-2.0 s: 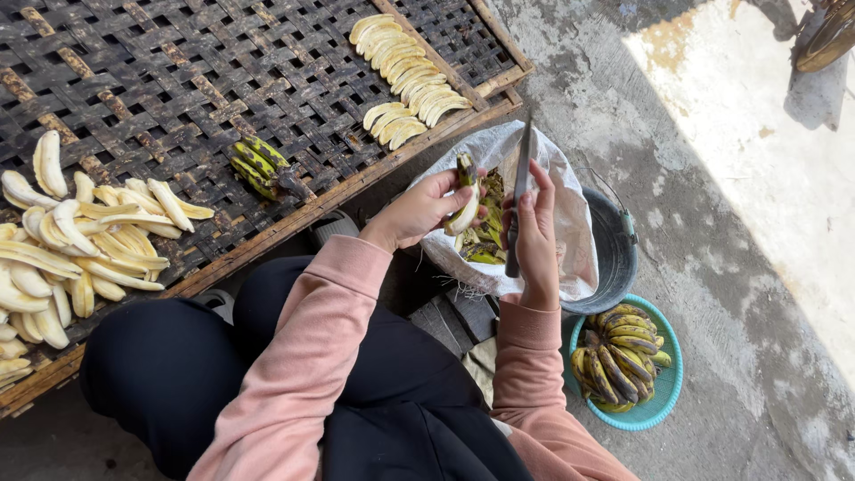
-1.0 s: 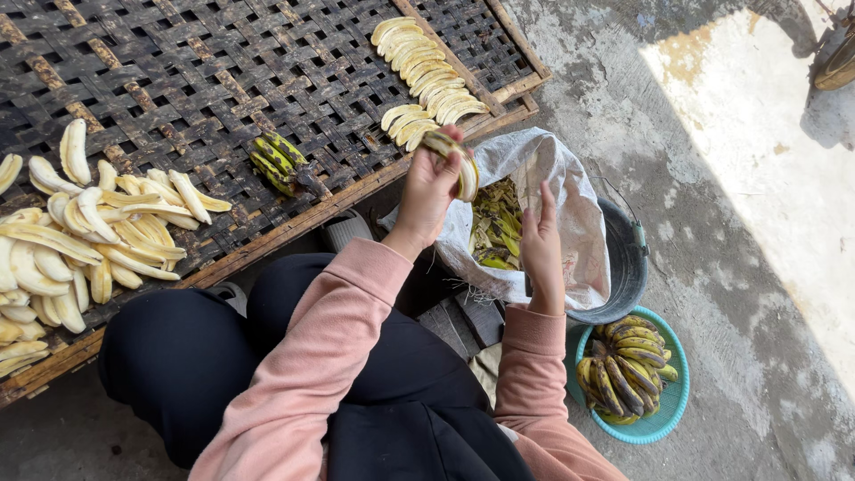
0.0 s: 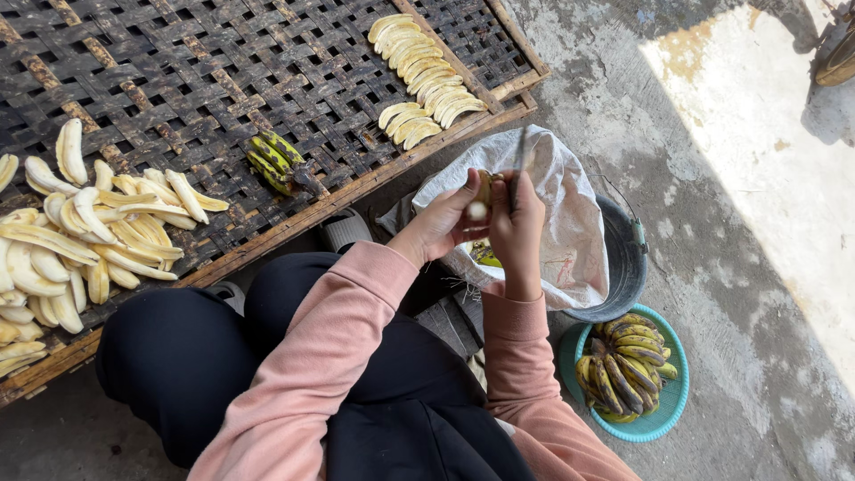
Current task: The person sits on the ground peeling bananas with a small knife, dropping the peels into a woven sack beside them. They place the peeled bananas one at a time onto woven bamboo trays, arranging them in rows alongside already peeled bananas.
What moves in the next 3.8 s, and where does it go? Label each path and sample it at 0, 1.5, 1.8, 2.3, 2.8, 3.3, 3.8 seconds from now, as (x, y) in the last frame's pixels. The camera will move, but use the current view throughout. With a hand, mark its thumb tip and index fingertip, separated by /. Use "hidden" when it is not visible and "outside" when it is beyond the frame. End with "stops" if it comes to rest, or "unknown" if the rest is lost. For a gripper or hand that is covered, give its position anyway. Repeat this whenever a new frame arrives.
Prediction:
kitchen knife: (517, 174) (472, 223) (414, 207) (393, 198) (365, 168) (296, 168) (267, 189)
small banana: (481, 195) (412, 166) (393, 154) (382, 158) (392, 181) (305, 160) (186, 197)
left hand: (475, 179)/(495, 199) (379, 129)/(399, 131) (359, 127)/(384, 120) (337, 131)/(363, 129) (361, 151)/(376, 153) (299, 140)/(299, 134) (209, 184)/(164, 142)
right hand: (498, 180)/(497, 181) (483, 221)/(483, 187) (431, 225)/(420, 191) (410, 222)/(398, 188) (392, 207)/(384, 172) (313, 187)/(301, 137) (304, 198)/(272, 171)

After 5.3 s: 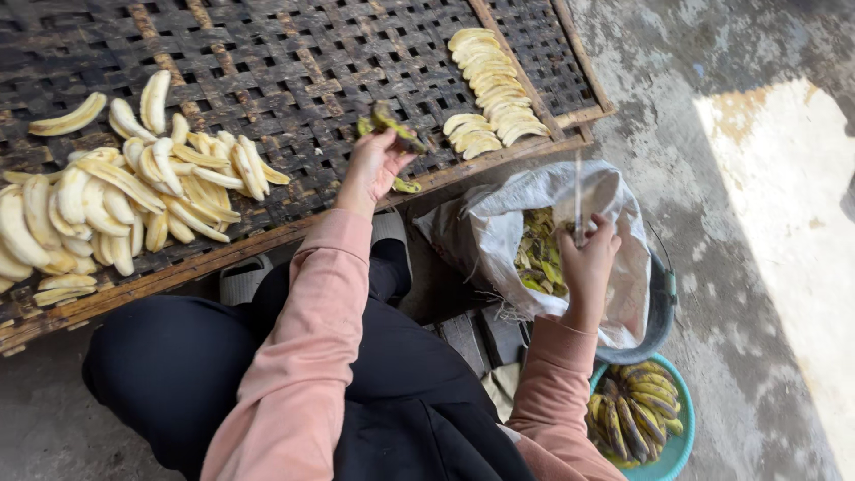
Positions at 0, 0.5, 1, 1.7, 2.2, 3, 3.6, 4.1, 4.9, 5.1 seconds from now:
kitchen knife: (578, 207) (544, 227) (575, 239) (552, 252) (551, 252) (599, 232) (610, 202) (623, 204) (609, 203) (627, 221)
small green spotted banana: (391, 128) (532, 211) (550, 219) (534, 211) (538, 211) (526, 209) (552, 202) (517, 221) (531, 191) (519, 184)
left hand: (390, 118)/(400, 116) (539, 195)/(546, 200) (571, 236)/(581, 197) (548, 200)/(561, 212) (554, 207)/(572, 209) (553, 199)/(563, 183) (570, 212)/(570, 196) (539, 188)/(551, 191) (552, 197)/(557, 194) (509, 165)/(523, 165)
right hand: (562, 222)/(594, 212) (540, 250)/(586, 213) (586, 249)/(584, 229) (568, 276)/(581, 233) (563, 278)/(566, 237) (600, 236)/(605, 218) (572, 214)/(572, 209) (582, 214)/(574, 206) (574, 202)/(565, 198) (605, 207)/(598, 207)

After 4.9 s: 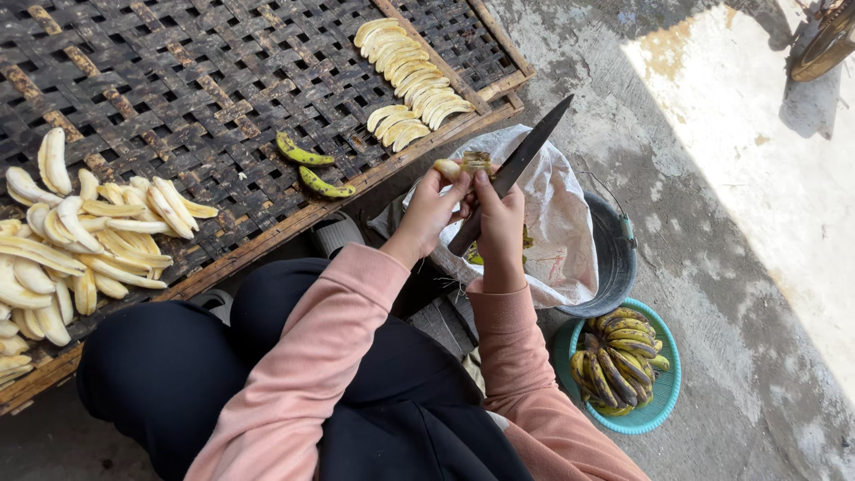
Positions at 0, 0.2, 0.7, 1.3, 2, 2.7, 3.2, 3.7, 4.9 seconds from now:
kitchen knife: (514, 166) (538, 180) (559, 172) (595, 183) (544, 169) (525, 175) (444, 210) (418, 193) (309, 160)
small green spotted banana: (457, 170) (445, 165) (476, 191) (461, 195) (454, 187) (471, 185) (427, 174) (423, 179) (161, 167)
left hand: (462, 171)/(469, 167) (417, 149)/(433, 146) (491, 210)/(497, 186) (468, 170)/(480, 171) (458, 171)/(470, 175) (465, 162)/(470, 156) (409, 140)/(425, 143) (414, 148)/(420, 154) (174, 168)/(131, 175)
right hand: (481, 172)/(473, 170) (514, 170)/(509, 172) (525, 180)/(521, 173) (577, 173)/(574, 169) (519, 194)/(524, 182) (492, 193)/(492, 193) (454, 222)/(456, 182) (432, 222)/(430, 181) (311, 190)/(325, 159)

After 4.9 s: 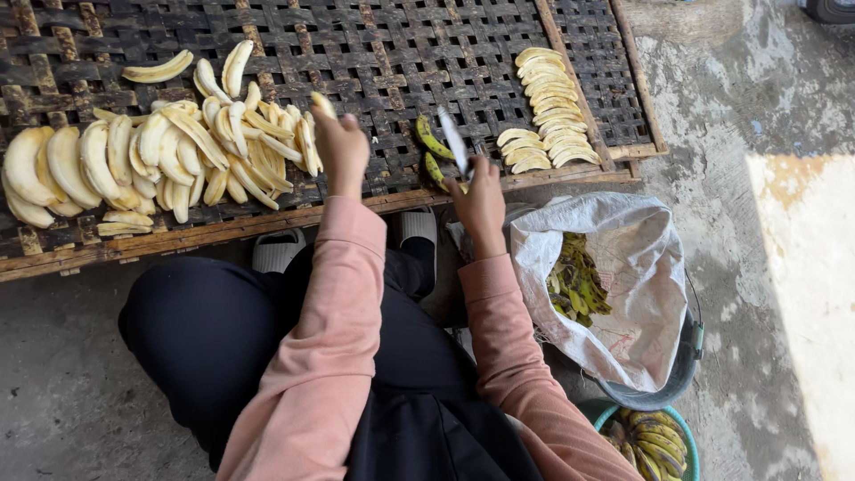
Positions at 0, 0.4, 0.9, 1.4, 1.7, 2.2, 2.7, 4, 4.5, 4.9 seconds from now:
kitchen knife: (458, 152) (460, 150) (628, 209) (679, 262) (637, 274) (645, 247) (671, 255) (674, 237) (641, 269) (667, 243)
small green spotted banana: (323, 107) (276, 115) stops
small green spotted banana: (436, 172) (435, 148) (551, 172) (594, 199) (595, 197) (595, 205) (584, 197) (595, 224) (548, 186) (589, 213)
left hand: (347, 114)/(309, 105) (439, 139)/(430, 141) (592, 203)/(603, 178) (644, 249)/(669, 237) (624, 197)/(642, 181) (626, 225)/(634, 203) (609, 208)/(615, 189) (628, 226)/(625, 224) (569, 178)/(563, 160) (605, 208)/(615, 201)
right hand: (448, 179)/(472, 158) (438, 167)/(445, 155) (627, 237)/(640, 198) (700, 271)/(660, 253) (662, 271)/(635, 266) (617, 253)/(629, 248) (631, 262)/(640, 246) (645, 234)/(634, 231) (616, 269)/(637, 251) (637, 248)/(632, 245)

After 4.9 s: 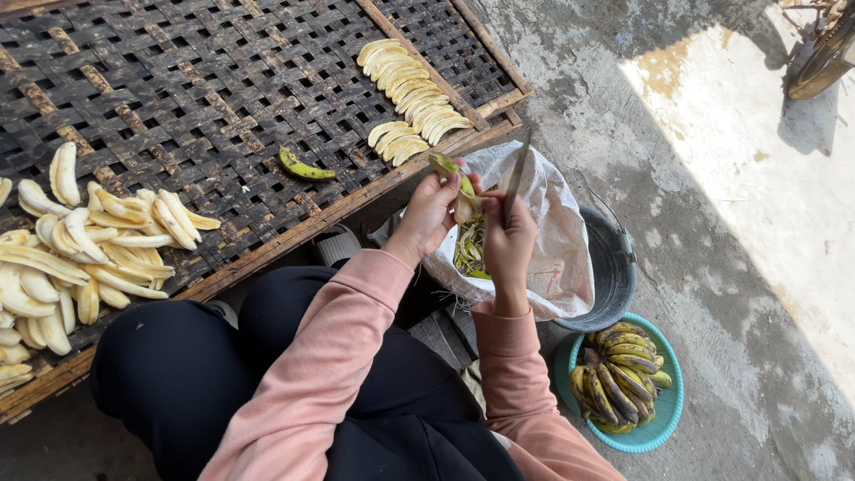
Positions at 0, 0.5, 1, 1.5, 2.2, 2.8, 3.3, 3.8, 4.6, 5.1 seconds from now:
kitchen knife: (514, 184) (575, 186) (541, 185) (488, 202) (398, 213) (384, 183) (312, 173) (276, 168) (421, 202) (420, 207)
small green spotted banana: (456, 180) (472, 173) (450, 149) (410, 169) (387, 177) (396, 199) (305, 172) (134, 211) stops
small green spotted banana: (305, 168) (305, 168) (305, 168) (305, 168) (305, 168) (305, 168) (305, 168) (291, 163) (401, 179) (436, 184)
left hand: (454, 174)/(465, 163) (478, 190)/(484, 174) (457, 174)/(455, 145) (382, 138)/(406, 127) (353, 141)/(372, 140) (375, 165)/(386, 162) (311, 148)/(314, 148) (165, 171)/(113, 166) (376, 166)/(387, 169) (409, 172)/(425, 176)
right hand: (492, 199)/(487, 198) (558, 194)/(555, 186) (516, 200)/(522, 199) (494, 217)/(491, 189) (415, 238)/(406, 203) (405, 218)/(397, 181) (326, 193)/(315, 143) (287, 183)/(294, 167) (420, 220)/(428, 170) (426, 228)/(439, 180)

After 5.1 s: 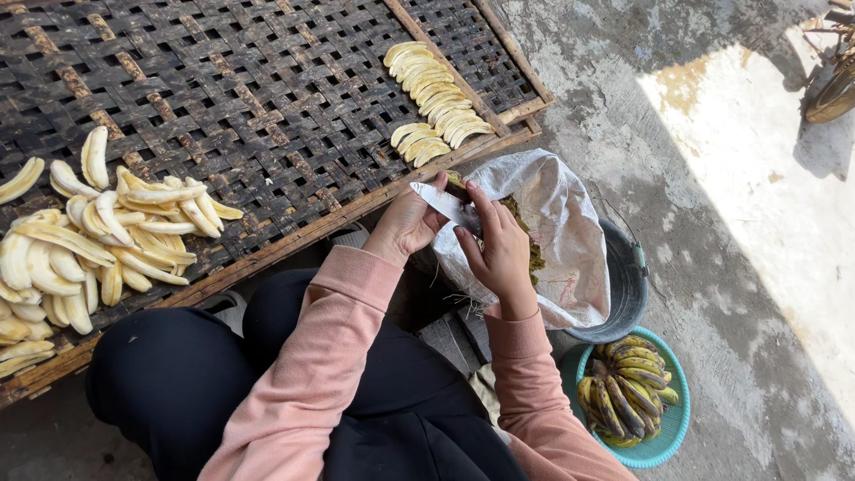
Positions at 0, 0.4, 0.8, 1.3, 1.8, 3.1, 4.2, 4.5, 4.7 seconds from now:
kitchen knife: (452, 208) (458, 204) (485, 200) (526, 194) (535, 179) (586, 168) (449, 232) (406, 225) (399, 224)
small green spotted banana: (458, 187) (455, 179) (470, 188) (467, 192) (477, 210) (477, 236) (409, 183) (402, 189) (399, 189)
left hand: (438, 174)/(453, 178) (450, 177)/(463, 184) (462, 196)/(478, 173) (469, 192)/(477, 178) (473, 197)/(486, 198) (480, 256)/(498, 234) (379, 152)/(400, 147) (364, 152)/(387, 158) (358, 147)/(381, 156)
right hand: (456, 229)/(473, 182) (462, 223)/(481, 189) (487, 208)/(481, 187) (515, 201)/(517, 190) (500, 195)/(497, 195) (571, 179)/(573, 184) (458, 241)/(460, 201) (422, 250)/(419, 208) (414, 248)/(410, 207)

